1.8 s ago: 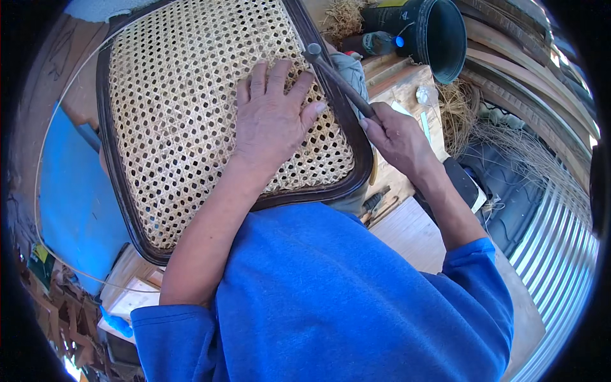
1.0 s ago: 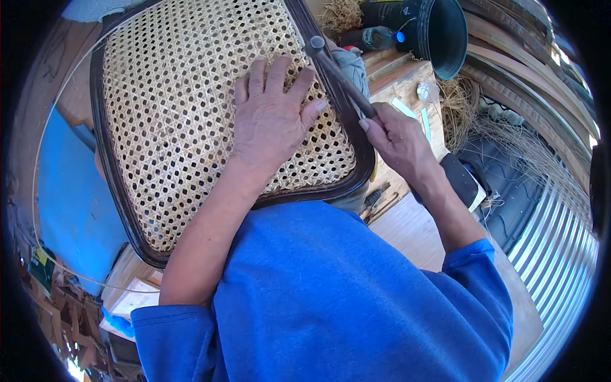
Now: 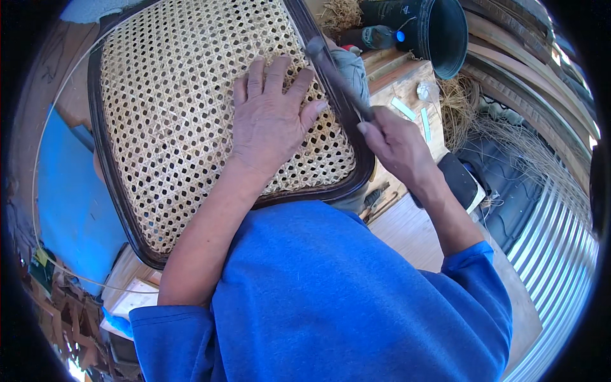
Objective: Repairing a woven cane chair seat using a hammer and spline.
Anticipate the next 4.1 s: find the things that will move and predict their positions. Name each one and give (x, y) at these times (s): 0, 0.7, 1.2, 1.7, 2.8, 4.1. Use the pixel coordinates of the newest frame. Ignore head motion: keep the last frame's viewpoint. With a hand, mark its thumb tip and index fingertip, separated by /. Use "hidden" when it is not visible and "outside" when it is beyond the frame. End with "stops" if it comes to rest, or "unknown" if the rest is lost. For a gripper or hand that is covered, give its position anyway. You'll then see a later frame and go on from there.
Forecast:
hammer with black grip: (367, 115) (396, 130) (386, 165) (378, 141) (376, 185) (376, 185)
left hand: (319, 104)/(305, 74) (320, 87)/(299, 51) (335, 131)/(316, 90) (324, 144)/(315, 105) (298, 136)/(293, 108) (322, 152)/(314, 119)
right hand: (367, 124)/(372, 118) (387, 140)/(389, 139) (378, 168)/(378, 165) (370, 145)/(376, 139) (401, 119)/(403, 119) (402, 121)/(404, 123)

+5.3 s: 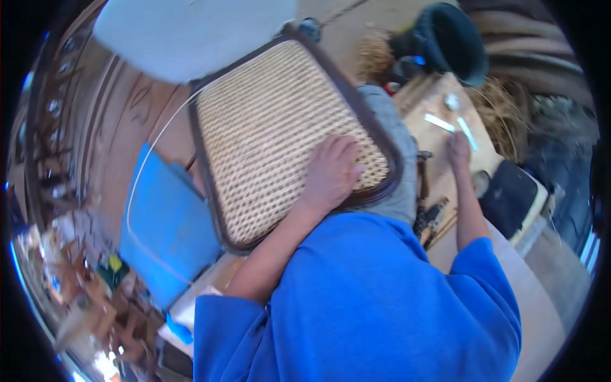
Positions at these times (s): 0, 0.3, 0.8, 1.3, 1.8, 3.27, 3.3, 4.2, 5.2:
pliers with tan handles: (440, 224) (440, 224) (440, 224) (440, 224) (440, 224) (440, 224) (424, 178) (427, 182) (342, 170)
small metal nail: hidden hidden (428, 158) (411, 165) hidden hidden hidden (339, 151) (312, 146)
left hand: (361, 167)/(356, 147) (369, 161)/(362, 142) (418, 164)/(419, 153) (410, 171)/(414, 162) (340, 150)/(340, 149) (323, 147)/(324, 149) (322, 148)/(323, 149) (329, 148)/(334, 149) (302, 146)/(308, 144)
right hand: (452, 138)/(453, 140) (462, 136)/(460, 137) (428, 157)/(426, 154) (420, 167)/(416, 163) (431, 193)/(431, 192) (422, 204)/(427, 203) (421, 195)/(426, 194) (454, 188)/(412, 168) (357, 186)/(354, 160)

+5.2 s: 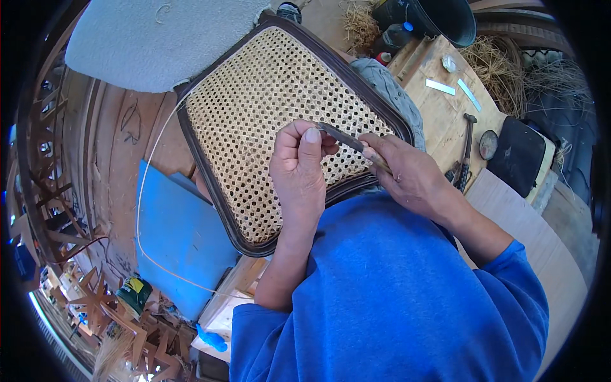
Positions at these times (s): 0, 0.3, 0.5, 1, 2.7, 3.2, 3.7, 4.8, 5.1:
pliers with tan handles: (365, 150) (369, 147) (369, 141) (361, 139) (387, 73) (381, 62) (375, 55) (360, 56) (360, 56)
small metal nail: (319, 129) (320, 122) (320, 119) (312, 117) hidden hidden (318, 35) stops
left hand: (309, 130)/(315, 127) (312, 125)/(317, 122) (304, 125)/(316, 119) (306, 121)/(311, 119) (366, 17)/(357, 15) (351, 11)/(346, 11) (309, 31)/(314, 32) stops
right hand: (373, 164)/(365, 137) (373, 163)/(365, 138) (369, 162)/(362, 139) (357, 161)/(356, 145) (387, 74)/(386, 85) (369, 66)/(370, 67) (361, 89)/(369, 89) (373, 90)/(357, 64) (369, 85)/(356, 64)

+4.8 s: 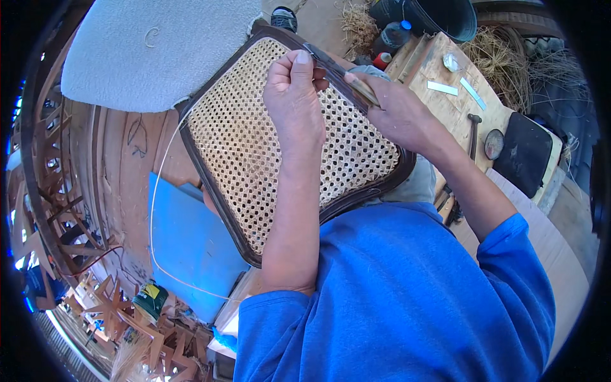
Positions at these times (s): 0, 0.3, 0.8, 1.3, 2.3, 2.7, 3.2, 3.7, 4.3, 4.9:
hammer with black grip: (472, 153) (472, 153) (472, 153) (472, 153) (472, 153) (472, 153) (479, 167) (491, 156) (328, 41) (273, 49)
pliers with tan handles: (349, 79) (348, 79) (350, 78) (366, 66) (422, 74) (448, 152) hidden hidden hidden hidden
small metal nail: (310, 53) (307, 52) (309, 52) hidden hidden (221, 91) hidden hidden hidden hidden
left hand: (300, 53)/(306, 57) (298, 53)/(303, 54) (303, 54)/(310, 54) (325, 36)/(331, 39) (291, 31)/(293, 31) (212, 86)/(214, 86) (207, 87)/(207, 87) (216, 84)/(216, 84) stops
right hand: (369, 104)/(352, 77) (365, 99)/(351, 77) (357, 92)/(354, 81) (362, 90)/(369, 79) (415, 86)/(417, 94) (444, 158)/(448, 153) (479, 170)/(486, 169) (493, 152)/(492, 157) (357, 50)/(361, 55) (310, 64)/(317, 61)

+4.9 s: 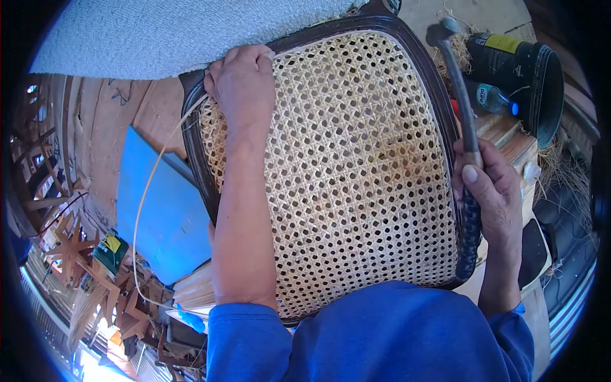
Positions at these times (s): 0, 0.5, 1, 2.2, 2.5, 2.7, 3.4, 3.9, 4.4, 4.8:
hammer with black grip: (472, 155) (374, 121) (333, 116) (344, 115) (335, 115) (326, 119) (324, 113) (327, 117) (321, 117) (334, 121)
right hand: (464, 168)/(456, 143) (367, 156)/(370, 107) (336, 138)/(339, 110) (345, 132)/(350, 109) (341, 132)/(347, 110) (336, 132)/(341, 110) (335, 125)/(338, 109) (335, 128)/(338, 108) (327, 125)/(332, 105) (339, 132)/(344, 111)

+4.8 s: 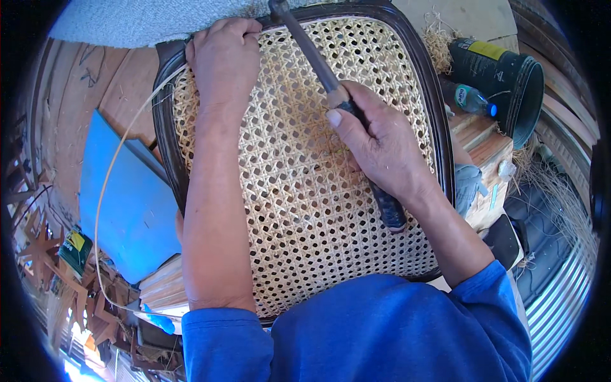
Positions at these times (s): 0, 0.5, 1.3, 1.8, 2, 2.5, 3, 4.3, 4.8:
hammer with black grip: (338, 96) (331, 96) (337, 84) (333, 79) (332, 75) (331, 83) (339, 77) (335, 79) (333, 80)
left hand: (247, 34)/(254, 28) (245, 33)/(250, 27) (242, 37)/(251, 27) (239, 36)/(247, 25) (238, 36)/(245, 26) (240, 34)/(245, 26) (241, 38)/(251, 24) (278, 81)/(248, 44) (277, 80)/(249, 42)
right hand: (331, 113)/(335, 93) (322, 113)/(325, 96) (331, 98)/(331, 88) (329, 90)/(330, 98) (327, 88)/(328, 91) (326, 94)/(328, 98) (332, 90)/(333, 92) stops

